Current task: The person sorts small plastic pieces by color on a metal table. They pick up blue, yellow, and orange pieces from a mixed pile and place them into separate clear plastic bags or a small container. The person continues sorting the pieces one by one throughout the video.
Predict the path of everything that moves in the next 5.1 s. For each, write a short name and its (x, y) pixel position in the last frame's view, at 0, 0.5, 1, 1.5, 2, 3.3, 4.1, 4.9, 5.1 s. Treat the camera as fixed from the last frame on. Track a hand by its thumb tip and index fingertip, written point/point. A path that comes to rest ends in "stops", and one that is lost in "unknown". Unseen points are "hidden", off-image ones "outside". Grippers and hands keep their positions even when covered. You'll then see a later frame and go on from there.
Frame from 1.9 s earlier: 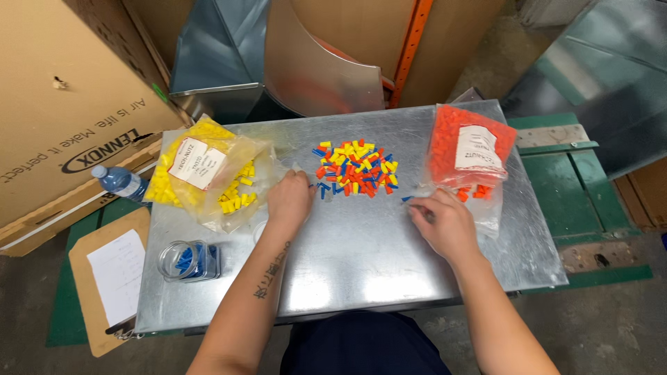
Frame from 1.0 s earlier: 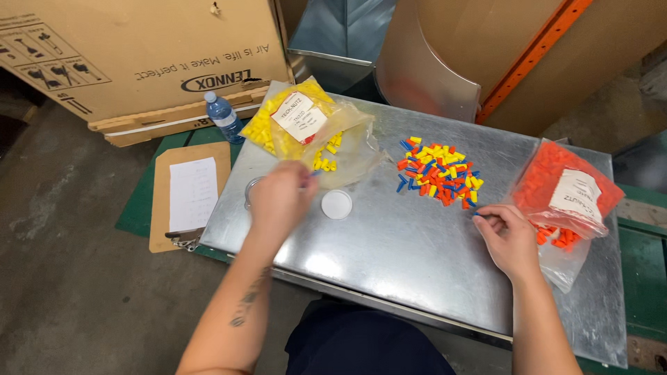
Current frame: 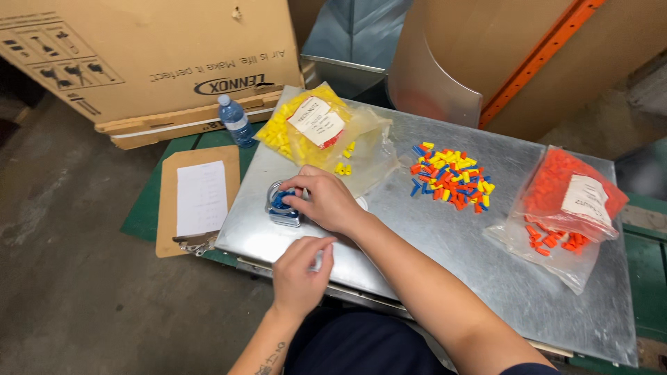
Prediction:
blue wire connector: hidden hidden (417, 185) (417, 186) (323, 168) hidden hidden hidden hidden
left hand: (323, 242)/(330, 238) (405, 208)/(407, 194) (415, 188)/(410, 177) (415, 192)/(407, 185) (325, 179)/(316, 176) (386, 209)/(386, 206) (440, 210)/(429, 208) (475, 217)/(468, 209) (460, 210)/(453, 205)
right hand: (288, 201)/(285, 193) (436, 199)/(434, 190) (434, 195)/(431, 191) (431, 192)/(430, 189) (426, 196)/(431, 192) (401, 196)/(398, 190) (540, 240)/(543, 237) (554, 251)/(559, 244) (549, 252)/(555, 243)

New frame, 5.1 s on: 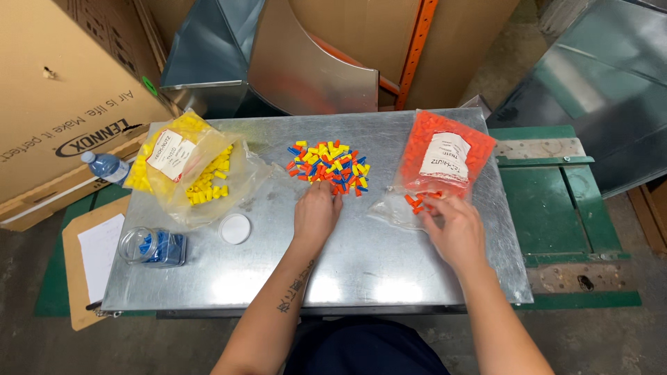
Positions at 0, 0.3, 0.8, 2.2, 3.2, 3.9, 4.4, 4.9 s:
orange wire connector: hidden (369, 219) (421, 199) hidden hidden hidden hidden hidden
orange wire connector: hidden hidden hidden hidden hidden (353, 221) (421, 197) hidden
left hand: (338, 199)/(330, 196) (367, 225)/(360, 224) (351, 218)/(344, 206) (292, 178)/(290, 176) (299, 184)/(296, 177) (347, 224)/(345, 223) (336, 200)/(336, 185) (387, 212)/(388, 202)
right hand: (422, 216)/(426, 205) (389, 236)/(384, 221) (423, 211)/(424, 204) (388, 209)/(386, 201) (419, 193)/(424, 192) (350, 230)/(350, 215) (419, 201)/(425, 195) (425, 231)/(425, 223)

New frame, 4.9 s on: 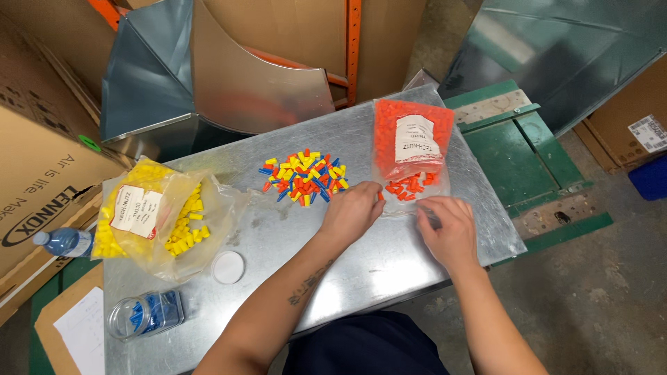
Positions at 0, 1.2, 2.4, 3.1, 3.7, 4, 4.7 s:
orange wire connector: hidden (339, 199) (376, 191) hidden hidden hidden hidden
blue wire connector: hidden hidden (354, 197) (348, 202) (302, 224) (299, 237) (207, 273)
left hand: (378, 204)/(377, 194) (297, 213)/(291, 207) (347, 197)/(343, 196) (275, 202)/(273, 202) (282, 197)/(282, 198) (281, 194)/(280, 192) (122, 319)/(123, 325)
right hand: (419, 212)/(417, 205) (344, 203)/(347, 199) (383, 205)/(382, 199) (350, 208)/(356, 207) (309, 227)/(312, 228) (305, 240)/(308, 240) (214, 271)/(216, 269)

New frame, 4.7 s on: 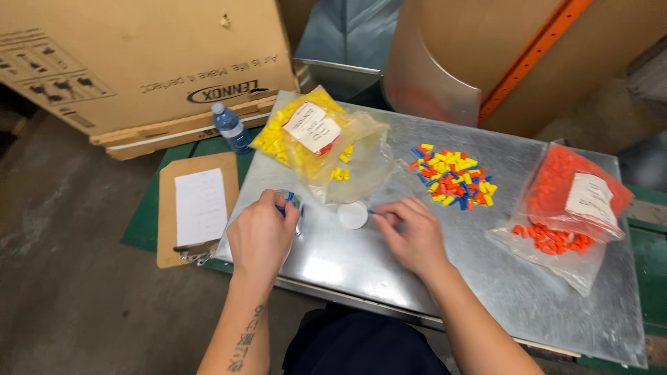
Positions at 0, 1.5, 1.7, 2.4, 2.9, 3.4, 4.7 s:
blue wire connector: hidden (410, 188) (320, 186) hidden hidden hidden hidden
blue wire connector: hidden (464, 203) (459, 203) (288, 205) hidden hidden hidden
left hand: (287, 208)/(282, 212) (405, 198)/(401, 193) (321, 197)/(317, 190) (300, 214)/(301, 212) (431, 188)/(428, 180) (437, 183)/(427, 181) (304, 218)/(303, 223)
right hand: (377, 213)/(380, 213) (464, 210)/(465, 208) (459, 212)/(463, 211) (293, 216)/(295, 209) (469, 201)/(473, 195) (471, 199)/(476, 197) (304, 206)/(300, 198)

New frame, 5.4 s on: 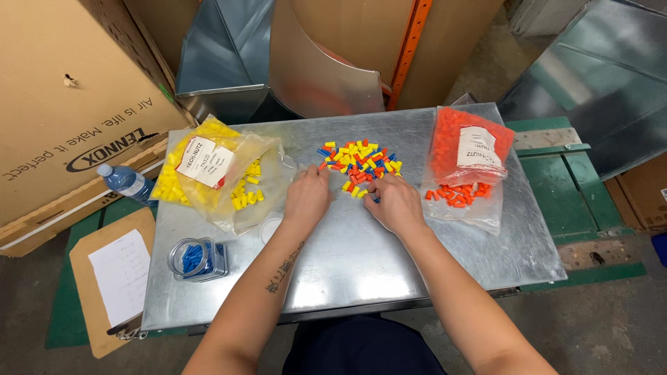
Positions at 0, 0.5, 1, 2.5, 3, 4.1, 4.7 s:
yellow wire connector: hidden (367, 204) (469, 265) (296, 197) hidden hidden hidden
blue wire connector: (376, 200) (376, 200) (376, 200) hidden hidden (176, 255) hidden
blue wire connector: hidden hidden hidden hidden hidden (373, 183) (183, 257)
left hand: (327, 193)/(325, 179) (352, 194)/(344, 185) (452, 210)/(455, 202) (300, 282)/(302, 276) (353, 227)/(352, 216) (172, 263)/(169, 259) (280, 309)/(287, 306)
right hand: (367, 200)/(374, 191) (368, 210)/(368, 203) (465, 266)/(468, 262) (300, 199)/(298, 193) (378, 221)/(377, 213) (373, 191)/(377, 186) (187, 261)/(190, 255)

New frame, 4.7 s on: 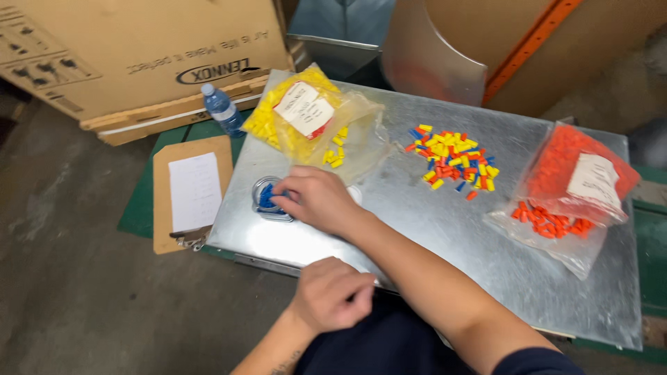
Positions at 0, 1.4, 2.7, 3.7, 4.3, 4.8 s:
orange wire connector: (471, 195) (471, 195) (558, 222) hidden hidden hidden
left hand: (359, 275)/(368, 275) (348, 152)/(348, 146) (443, 193)/(436, 185) (440, 179)/(437, 167) (437, 181)/(429, 171) (443, 186)/(436, 181)
right hand: (276, 200)/(279, 195) (410, 172)/(417, 164) (557, 231)/(561, 224) (496, 207)/(499, 198) (478, 192)/(488, 189) (528, 220)/(533, 217)

